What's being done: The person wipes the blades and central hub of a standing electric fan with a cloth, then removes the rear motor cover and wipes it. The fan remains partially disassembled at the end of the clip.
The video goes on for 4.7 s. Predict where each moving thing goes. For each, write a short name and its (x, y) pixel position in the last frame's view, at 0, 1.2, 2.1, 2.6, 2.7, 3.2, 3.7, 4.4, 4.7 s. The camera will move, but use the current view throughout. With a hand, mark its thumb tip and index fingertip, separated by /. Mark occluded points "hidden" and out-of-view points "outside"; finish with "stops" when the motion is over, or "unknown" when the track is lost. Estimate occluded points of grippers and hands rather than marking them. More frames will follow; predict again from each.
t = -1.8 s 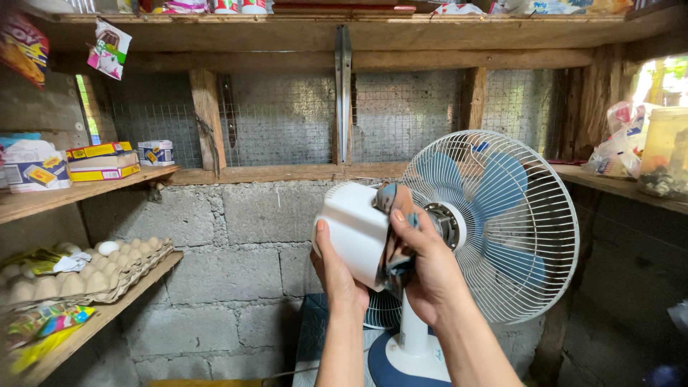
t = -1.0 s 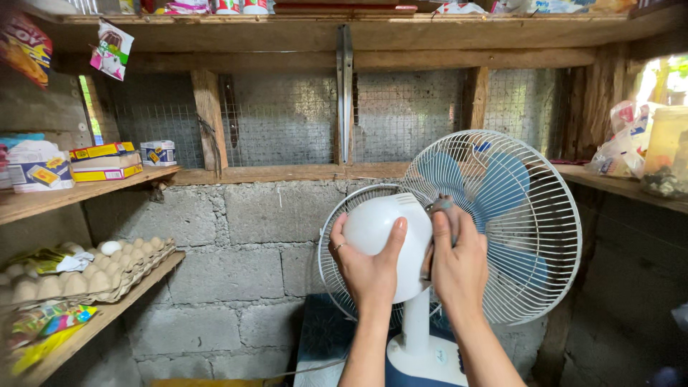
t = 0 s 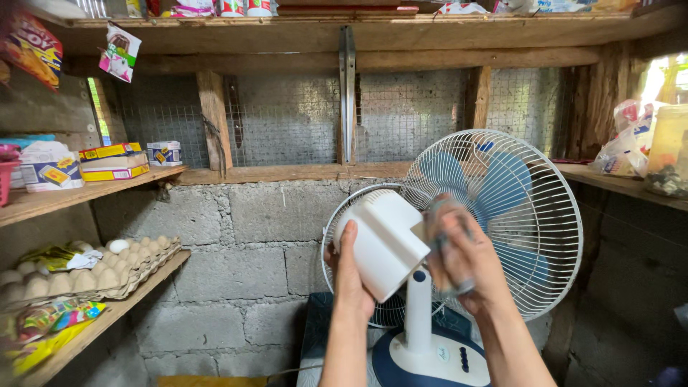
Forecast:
white plastic motor cover: (384, 242) (378, 226) (384, 236) (437, 235) (430, 238) (365, 235) (413, 241) (406, 238) (378, 240)
brown and blue cloth: (446, 242) (404, 265) (410, 259) (445, 259) (441, 261) (425, 248) (425, 255) hidden hidden
left hand: (354, 225)/(343, 231) (342, 219)/(371, 210) (357, 223)/(374, 216) (404, 227)/(422, 220) (396, 225)/(411, 219) (317, 237)/(358, 213) (373, 241)/(401, 228) (340, 228)/(383, 227) (318, 239)/(358, 225)
right hand: (449, 221)/(440, 205) (394, 245)/(402, 228) (419, 237)/(407, 229) (448, 230)/(435, 222) (438, 231)/(428, 220) (437, 224)/(420, 213) (466, 213)/(435, 212) (369, 291)/(367, 243) (364, 304)/(350, 261)

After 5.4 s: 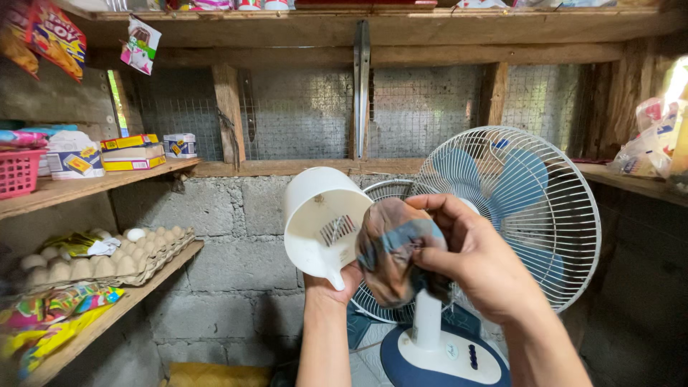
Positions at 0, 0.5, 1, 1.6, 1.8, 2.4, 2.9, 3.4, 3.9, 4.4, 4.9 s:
white plastic motor cover: (326, 223) (383, 225) (337, 209) (381, 227) (375, 233) (392, 233) (406, 234) (414, 237) (414, 238) (347, 228) (337, 223)
brown and blue cloth: (398, 249) (376, 255) (368, 259) (378, 269) (382, 272) (391, 280) hidden hidden hidden (392, 293) (412, 269)
left hand: (317, 225)/(335, 213) (315, 219)/(355, 203) (268, 212)/(314, 189) (314, 211)/(361, 204) (314, 217)/(359, 211) (331, 219)/(376, 218) (348, 221)/(389, 222) (352, 223)/(394, 221) (353, 229)/(393, 226) (321, 228)/(352, 217) (326, 217)/(347, 204)
right hand: (416, 257)/(404, 207) (370, 263)/(365, 235) (373, 264)/(360, 230) (373, 280)/(367, 252) (377, 286)/(371, 268) (385, 291)/(373, 270) (391, 272)/(380, 249) (383, 265)/(381, 241) (387, 268)/(384, 243) (398, 292)/(381, 275) (415, 260)/(402, 234)

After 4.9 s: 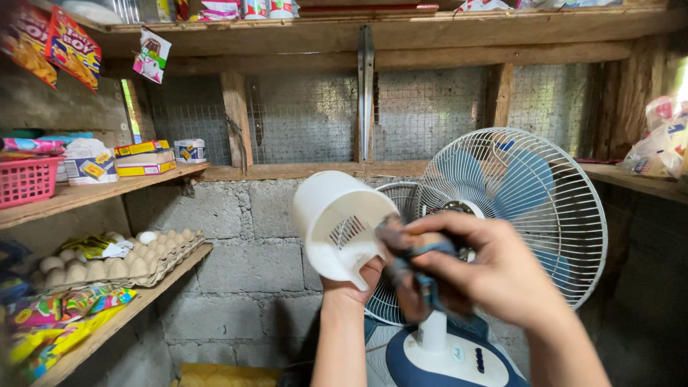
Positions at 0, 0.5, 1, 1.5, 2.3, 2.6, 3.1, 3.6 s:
white plastic motor cover: (344, 225) (466, 235) (444, 224) (419, 233) (392, 240) (431, 247) (445, 245) (428, 250)
brown and blue cloth: (417, 269) (424, 271) (431, 274) (438, 276) (377, 267) hidden hidden hidden
left hand: (332, 219)/(354, 205) (391, 223)/(431, 217) (368, 219)/(409, 213) (366, 240)/(401, 225) (337, 230)/(378, 221) (381, 225)/(412, 222) (392, 224)/(427, 222) (389, 226)/(406, 226)
right hand: (420, 260)/(408, 234) (438, 234)/(445, 215) (422, 243)/(416, 223) (435, 239)/(416, 223) (391, 279)/(376, 257) (418, 258)/(418, 251) (406, 254)/(404, 232) (397, 272)/(393, 247)

